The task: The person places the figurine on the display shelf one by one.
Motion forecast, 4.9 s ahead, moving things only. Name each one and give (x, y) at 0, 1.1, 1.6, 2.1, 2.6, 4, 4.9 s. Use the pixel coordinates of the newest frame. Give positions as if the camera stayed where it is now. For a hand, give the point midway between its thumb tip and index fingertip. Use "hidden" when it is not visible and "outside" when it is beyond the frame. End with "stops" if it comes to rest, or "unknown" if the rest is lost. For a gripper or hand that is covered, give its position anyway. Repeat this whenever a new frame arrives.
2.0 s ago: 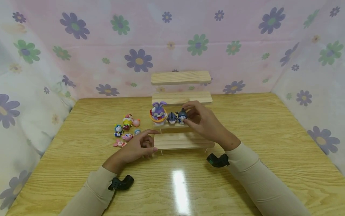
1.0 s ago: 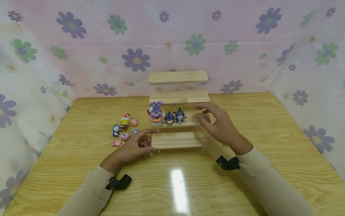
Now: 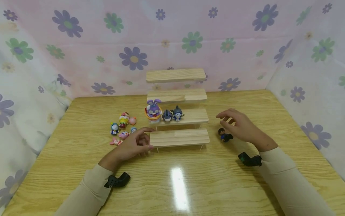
black-haired figurine in blue and black: (224, 135) (224, 137) (222, 134) (221, 121) (208, 113) (192, 114) (192, 114)
right hand: (221, 121) (223, 135) (222, 131) (222, 118) (212, 109) (196, 109) (195, 109)

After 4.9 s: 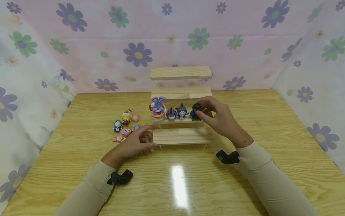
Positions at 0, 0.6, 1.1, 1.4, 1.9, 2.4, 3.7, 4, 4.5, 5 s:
round pink chick figurine: (136, 118) (136, 118) (136, 118) (136, 118) hidden hidden (136, 113) (129, 104) (132, 101) (163, 105)
left hand: (161, 136) (161, 136) (161, 136) (161, 136) (148, 123) (142, 116) (140, 111) (134, 101) (136, 98) (168, 105)
right hand: (200, 107) (217, 107) (221, 122) (215, 133) stops

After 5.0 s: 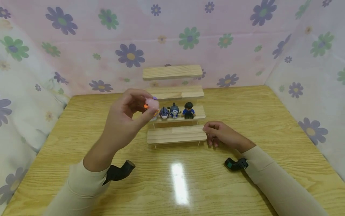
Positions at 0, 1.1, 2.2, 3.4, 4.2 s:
round pink chick figurine: (152, 105) (202, 101) (201, 106) (201, 109) hidden
left hand: (157, 105) (212, 103) (210, 109) (210, 110) (219, 97)

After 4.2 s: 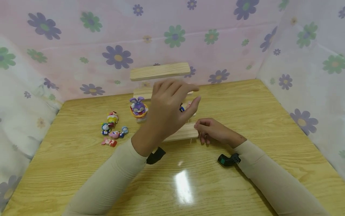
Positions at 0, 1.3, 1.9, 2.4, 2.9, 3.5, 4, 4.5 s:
pink bear cupcake figurine: (113, 119) (113, 119) (113, 119) (113, 119) (111, 118) (110, 118) (110, 116) (108, 109)
left hand: (201, 93) (107, 102) (107, 104) (112, 110) (114, 113) (115, 115) (115, 115) (111, 108)

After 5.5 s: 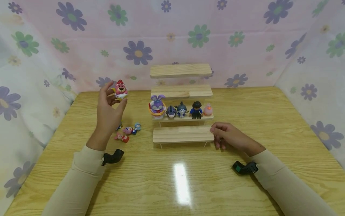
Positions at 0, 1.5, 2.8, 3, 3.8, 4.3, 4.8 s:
pink bear cupcake figurine: (120, 91) (136, 92) (201, 107) (204, 112) (209, 125) (209, 126) (211, 127)
left hand: (123, 90) (140, 93) (207, 106) (211, 112) (215, 125) (216, 126) (218, 127)

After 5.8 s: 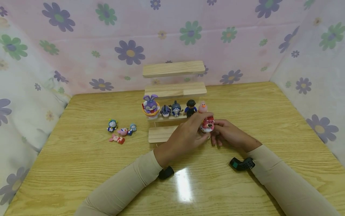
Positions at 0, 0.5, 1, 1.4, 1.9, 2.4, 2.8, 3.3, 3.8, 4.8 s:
left hand: (214, 125) (213, 125) (202, 128) (188, 128) (143, 114) (122, 108) (117, 113) (118, 120) stops

